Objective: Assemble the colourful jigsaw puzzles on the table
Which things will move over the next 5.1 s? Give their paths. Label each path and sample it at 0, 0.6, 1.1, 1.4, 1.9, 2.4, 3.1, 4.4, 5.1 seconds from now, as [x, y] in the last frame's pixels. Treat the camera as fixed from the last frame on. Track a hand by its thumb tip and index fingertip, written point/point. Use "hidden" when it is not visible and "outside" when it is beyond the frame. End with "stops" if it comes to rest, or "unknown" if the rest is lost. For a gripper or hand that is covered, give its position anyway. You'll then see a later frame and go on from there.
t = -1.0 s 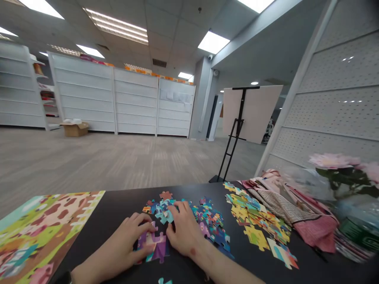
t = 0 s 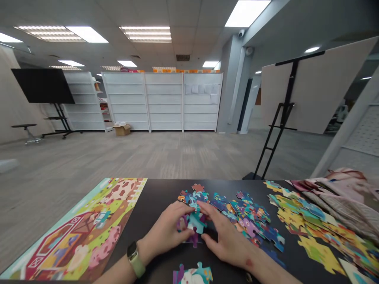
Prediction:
teal jigsaw piece: [196, 222] [195, 222] [213, 237] [206, 239] [195, 249] [193, 247] [187, 248] [193, 251] [193, 251]
purple and pink joined jigsaw section: [187, 232] [187, 232] [185, 229] [189, 224] [190, 220] [190, 220] [185, 220] [190, 221] [190, 221]
orange and blue jigsaw piece: [184, 197] [184, 197] [184, 197] [184, 197] [184, 197] [184, 197] [182, 197] [169, 223] [170, 223]
left hand: [192, 231]/[198, 212] [192, 235]/[194, 215] [175, 220]/[183, 202] [183, 224]/[184, 215] [184, 219]/[185, 212] [186, 222]/[185, 212] [173, 209]/[182, 205] [163, 233]/[177, 213] [164, 233]/[179, 214]
right hand: [208, 236]/[197, 204] [206, 220]/[199, 210] [218, 224]/[211, 226] [210, 224]/[207, 230] [203, 249]/[195, 242] [200, 253]/[192, 245] [202, 248]/[187, 235] [204, 240]/[190, 230] [204, 238]/[191, 231]

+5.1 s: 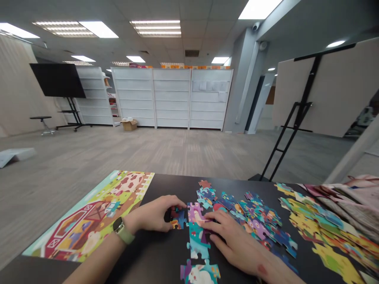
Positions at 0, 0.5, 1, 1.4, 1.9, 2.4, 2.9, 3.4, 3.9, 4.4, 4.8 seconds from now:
orange and blue jigsaw piece: [178, 219] [174, 216] [177, 219] [173, 216] [173, 216] [173, 216] [172, 216] [167, 222] [178, 231] [175, 236] [175, 236]
brown jigsaw piece: [204, 184] [204, 184] [204, 184] [196, 183] [173, 193] [170, 193] [163, 200] [156, 209] [158, 229] [157, 228] [158, 214]
dark blue jigsaw piece with yellow patch: hidden hidden hidden hidden hidden [187, 188] [187, 188] [187, 188] [187, 188] [196, 189] [179, 217]
left hand: [171, 228]/[186, 210] [166, 223]/[182, 207] [181, 229]/[197, 210] [173, 207]/[183, 197] [168, 200]/[175, 187] [167, 199]/[174, 188] [158, 200]/[166, 192] [153, 205]/[159, 200] [155, 221]/[160, 215] [155, 222]/[160, 215] [156, 210]/[161, 204]
right hand: [212, 236]/[199, 228] [215, 232]/[202, 224] [219, 214]/[210, 208] [190, 187]/[190, 181] [191, 193]/[182, 182] [193, 196]/[188, 190] [178, 225]/[172, 210] [173, 231]/[167, 219] [189, 247]/[171, 237] [201, 194]/[197, 182] [185, 228]/[181, 207]

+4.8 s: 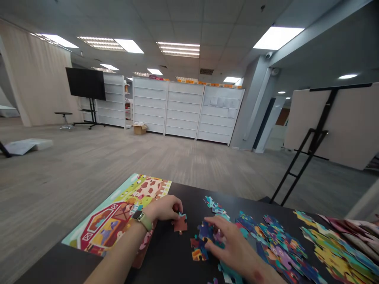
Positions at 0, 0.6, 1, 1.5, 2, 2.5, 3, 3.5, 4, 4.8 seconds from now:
orange and blue jigsaw piece: [199, 250] [199, 250] [199, 250] [203, 256] [205, 253] [205, 258] stops
brown jigsaw piece: [180, 224] [178, 251] stops
dark blue jigsaw piece with yellow patch: [205, 231] [211, 245] [208, 231] [197, 224] [192, 224] [192, 224] [192, 223] [223, 232] [219, 232] [203, 236]
left hand: [178, 219]/[182, 215] [192, 248]/[193, 233] [207, 231]/[213, 221] [193, 222]/[196, 215] [188, 220]/[191, 216] [191, 218]/[189, 216] [193, 218]/[194, 213] [221, 242]/[212, 230] [202, 250]/[204, 229] [196, 258]/[201, 226]
right hand: [210, 244]/[204, 221] [218, 263]/[211, 231] [223, 256]/[211, 231] [214, 265]/[210, 263] [214, 263]/[212, 261] [227, 255]/[215, 249] [230, 258]/[216, 251] [224, 237]/[218, 220] [225, 232]/[216, 222] [210, 235]/[200, 229]

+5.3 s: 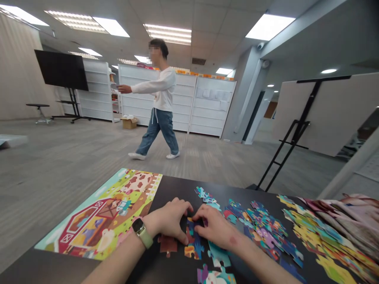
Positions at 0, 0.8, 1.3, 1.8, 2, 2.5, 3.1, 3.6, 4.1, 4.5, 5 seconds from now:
brown jigsaw piece: [168, 245] [168, 245] [168, 245] [168, 245] [168, 245] [173, 245] [174, 236] [176, 227] stops
left hand: [186, 247]/[192, 216] [181, 238]/[187, 219] [185, 224]/[187, 219] [185, 224]/[186, 220] [184, 221]/[185, 218] [168, 262]/[170, 229] [173, 241]/[178, 225] [181, 224]/[186, 215] [183, 223]/[186, 211] [179, 225]/[183, 211] [183, 223]/[184, 219]
right hand: [198, 228]/[192, 224] [234, 223]/[227, 226] [236, 230]/[230, 233] [233, 233]/[227, 237] [235, 232]/[229, 237] [237, 229]/[228, 233] [235, 229]/[227, 234] [235, 230]/[227, 233] stops

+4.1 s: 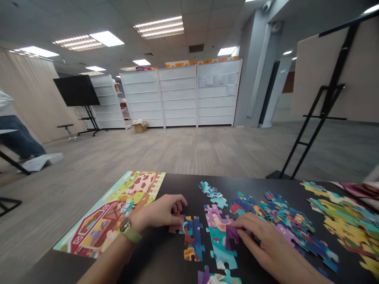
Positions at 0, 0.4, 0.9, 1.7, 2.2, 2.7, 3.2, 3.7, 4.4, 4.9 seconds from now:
orange and blue jigsaw piece: [194, 250] [194, 250] [194, 250] [194, 250] [194, 250] [193, 255] [181, 237] stops
brown jigsaw piece: [176, 226] [177, 226] [177, 228] [177, 220] [168, 233] [164, 232] [160, 232] [156, 231] stops
dark blue jigsaw piece with yellow patch: [193, 226] [193, 226] [193, 226] [193, 226] [193, 226] [194, 230] [184, 217] stops
dark blue and brown jigsaw piece: hidden hidden hidden hidden hidden hidden hidden hidden [281, 202] [248, 207]
left hand: [182, 222]/[186, 209] [180, 224]/[183, 209] [182, 221]/[185, 218] [180, 224]/[181, 214] [174, 225]/[175, 224] [190, 255]/[199, 219] [178, 228]/[188, 212] [184, 215]/[187, 211] [184, 212]/[187, 209] [174, 208]/[176, 201]
right hand: [238, 228]/[230, 233] [238, 229]/[229, 232] [235, 228]/[229, 232] [238, 229]/[230, 232] [238, 228]/[230, 232] [244, 227]/[233, 230] [251, 244]/[233, 241] [276, 201]/[275, 197] [275, 202]/[277, 199] unknown

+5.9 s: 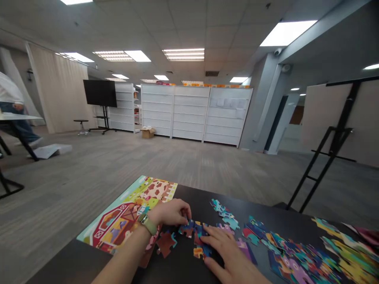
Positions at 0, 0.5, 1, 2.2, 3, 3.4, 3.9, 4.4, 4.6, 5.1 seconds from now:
brown jigsaw piece: [166, 243] [166, 243] [166, 243] [168, 243] [196, 229] [205, 232] [192, 228] [179, 222] [181, 229] [187, 239]
left hand: [186, 225]/[191, 222] [190, 226]/[191, 223] [193, 224]/[191, 216] [168, 248]/[172, 232] [199, 225]/[200, 221] [201, 235]/[206, 224] [191, 224]/[190, 220] [176, 218]/[180, 213] [181, 225]/[182, 220] [181, 239]/[184, 224]
right hand: [207, 262]/[201, 240] [208, 261]/[200, 240] [211, 259]/[203, 235] [228, 248]/[211, 234] [226, 246]/[212, 238] [216, 242]/[210, 241] [220, 242]/[212, 243] [220, 243]/[212, 245] stops

